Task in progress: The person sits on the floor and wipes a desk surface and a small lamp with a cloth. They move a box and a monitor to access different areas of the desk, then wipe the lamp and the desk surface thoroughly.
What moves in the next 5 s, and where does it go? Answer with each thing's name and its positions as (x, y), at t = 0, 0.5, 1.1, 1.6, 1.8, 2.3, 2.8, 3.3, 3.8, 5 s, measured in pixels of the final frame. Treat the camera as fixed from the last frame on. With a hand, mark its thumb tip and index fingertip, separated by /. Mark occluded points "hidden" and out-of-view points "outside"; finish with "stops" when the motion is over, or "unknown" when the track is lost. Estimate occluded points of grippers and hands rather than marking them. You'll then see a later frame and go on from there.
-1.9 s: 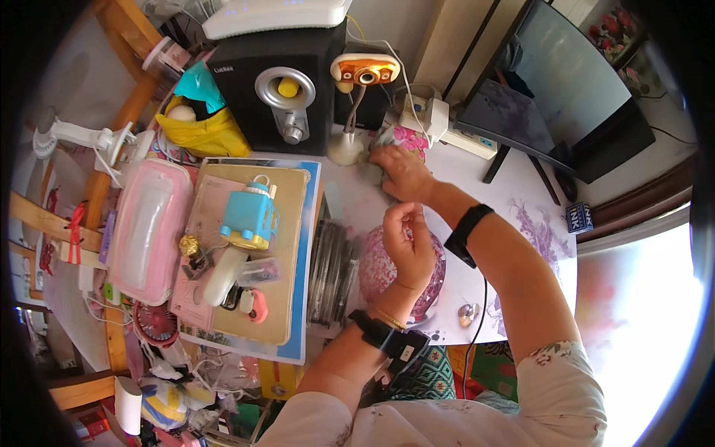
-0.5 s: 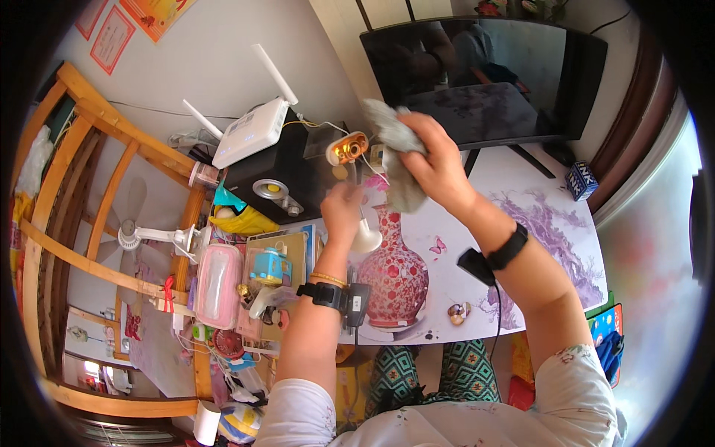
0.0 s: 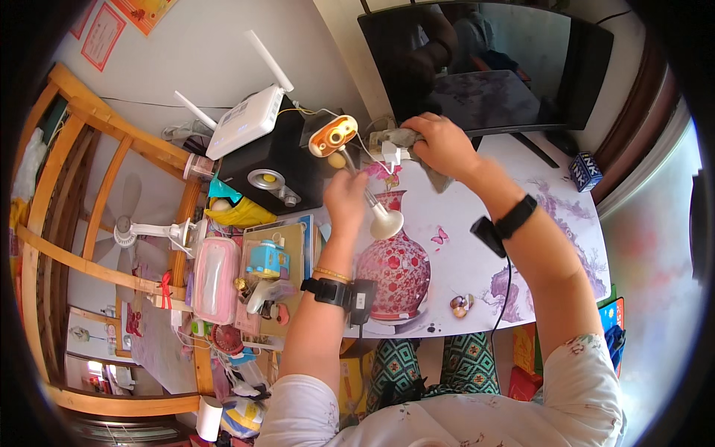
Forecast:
orange and white gooseneck webcam: (355, 174) (376, 184) (383, 180) (364, 174) (362, 182) (363, 184) (364, 183) (364, 189) (362, 195) (392, 181)
gray cleaning cloth: (409, 145) (399, 192) (399, 214) (371, 200) (387, 198) (397, 206) (388, 200) (397, 207) (379, 221) (401, 177)
left hand: (362, 176)/(360, 178) (379, 191)/(372, 180) (391, 159)/(367, 123) (365, 145)/(347, 131) (356, 149)/(338, 141) (356, 148)/(337, 144) (360, 149)/(330, 140) (352, 166)/(347, 142) (345, 178)/(357, 149) (391, 191)/(392, 182)
right hand: (417, 141)/(404, 126) (407, 191)/(392, 176) (405, 212)/(390, 195) (368, 194)/(376, 176) (385, 211)/(393, 195) (400, 220)/(403, 205) (391, 216)/(393, 198) (394, 208)/(397, 190) (368, 228)/(367, 210) (391, 167)/(407, 141)

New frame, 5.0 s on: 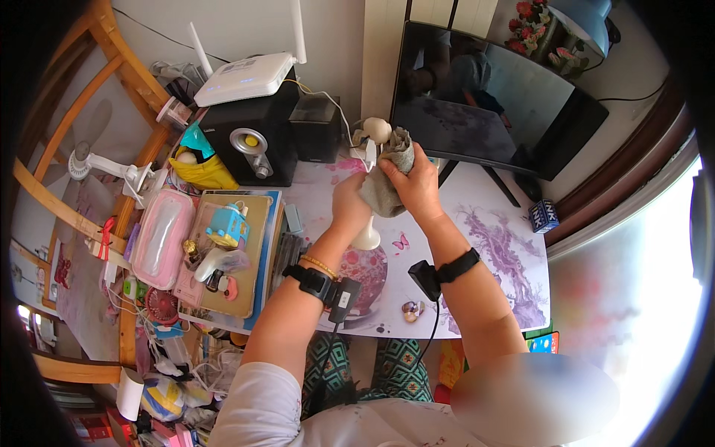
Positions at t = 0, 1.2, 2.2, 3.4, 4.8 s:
orange and white gooseneck webcam: (370, 179) (364, 173) (363, 165) (336, 169) (356, 177)
gray cleaning cloth: (387, 175) (389, 159) (413, 195) (379, 187) (359, 213)
left hand: (370, 187)/(372, 180) (367, 178)/(364, 180) (365, 174)/(367, 174) (340, 163)/(332, 148) (366, 174)/(357, 160)
right hand: (381, 164)/(402, 145) (386, 177)/(389, 147) (411, 178)/(419, 172) (375, 167)/(370, 170) (357, 209)/(366, 193)

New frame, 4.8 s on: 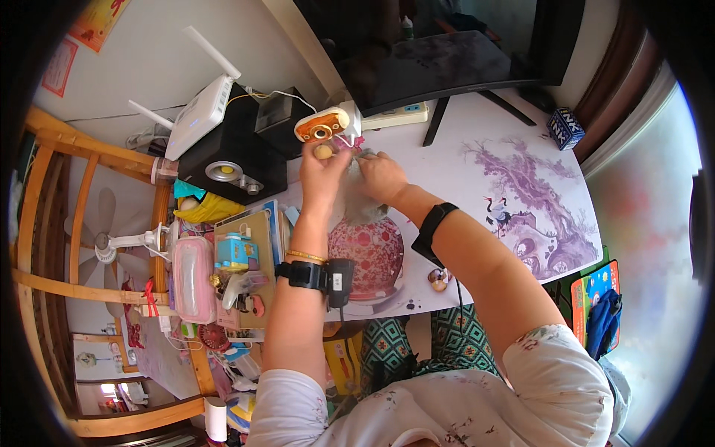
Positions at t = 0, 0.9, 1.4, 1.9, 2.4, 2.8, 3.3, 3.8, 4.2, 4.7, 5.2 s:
gray cleaning cloth: (361, 190) (383, 194) (368, 175) (375, 160) (374, 158) (392, 183) (392, 189) (391, 185) (378, 191) (431, 166) (391, 158)
left hand: (345, 152)/(332, 142) (350, 162)/(345, 161) (348, 171)/(345, 168) (352, 171)/(350, 169) (351, 170)/(348, 168) (346, 170)/(343, 168) (341, 169)/(338, 170) (349, 169)/(342, 170) (345, 167)/(340, 170) (353, 163)/(345, 165) (350, 170)/(348, 159)
right hand: (357, 186)/(361, 167) (399, 215)/(391, 207) (372, 193)/(359, 175) (386, 183)/(373, 167) (385, 174)/(371, 164) (406, 194)/(389, 187) (401, 198)/(389, 186) (393, 208)/(381, 192) (383, 221)/(374, 211) (445, 145)/(449, 132) (401, 163)/(392, 150)

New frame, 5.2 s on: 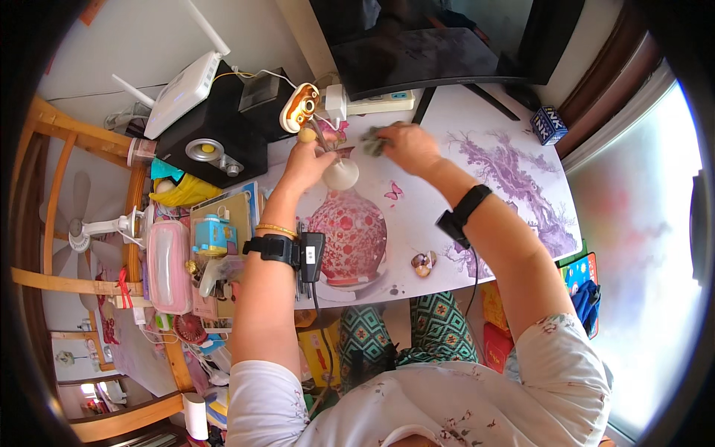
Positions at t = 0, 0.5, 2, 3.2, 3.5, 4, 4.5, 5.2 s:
gray cleaning cloth: (378, 143) (361, 159) (367, 168) (374, 162) (367, 155) (360, 159) (361, 165) (374, 186)
right hand: (388, 148)/(380, 136) (373, 166)/(366, 158) (365, 169)/(359, 157) (362, 158)/(353, 154) (369, 154)/(360, 146) (372, 171)/(360, 160) (371, 170)/(353, 163) (386, 184)/(370, 176)

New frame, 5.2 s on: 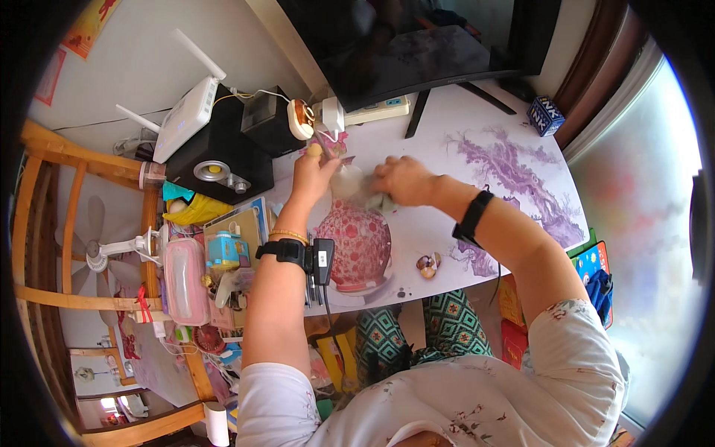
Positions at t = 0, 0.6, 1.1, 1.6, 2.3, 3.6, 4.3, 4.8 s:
orange and white gooseneck webcam: (326, 154) (300, 145) (291, 149) (290, 148) (300, 148) (312, 134) (317, 148) (319, 147)
gray cleaning cloth: (378, 193) (399, 163) (380, 164) (378, 146) (392, 118) (404, 143) (376, 113) (360, 133)
left hand: (335, 161)/(331, 159) (313, 149)/(312, 147) (297, 146)/(298, 146) (294, 144)/(295, 144) (281, 142)/(292, 142) (289, 136)/(302, 135) (302, 138)/(326, 129) (337, 132)/(359, 117)
right hand: (388, 191)/(373, 184) (396, 166)/(389, 152) (372, 148)/(369, 147) (353, 131)/(370, 137) (377, 125)/(379, 114) (406, 149)/(408, 130) (367, 103)/(359, 92) (362, 136)/(372, 109)

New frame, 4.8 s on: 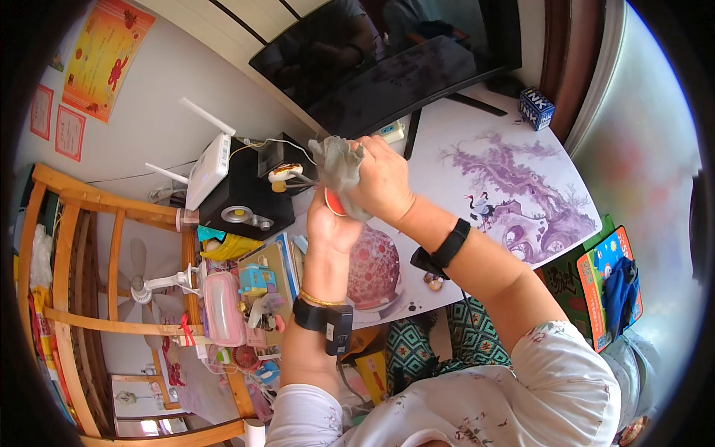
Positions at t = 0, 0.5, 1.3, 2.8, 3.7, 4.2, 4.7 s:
orange and white gooseneck webcam: (314, 187) (318, 188) (308, 181) (312, 180) (316, 201) (310, 182) (307, 183)
gray cleaning cloth: (341, 171) (363, 168) (373, 167) (392, 205) (410, 211) (375, 233) (349, 228)
left hand: (326, 172)/(343, 154) (320, 181)/(343, 160) (307, 170)/(326, 154) (350, 196)/(359, 185) (350, 212)/(357, 207) (347, 205)/(341, 203) (337, 210)/(337, 200)
right hand: (344, 173)/(346, 148) (364, 173)/(375, 147) (386, 186)/(364, 162) (391, 203)/(378, 181) (406, 208)/(399, 201) (362, 211)/(365, 216) (367, 229)/(355, 211)

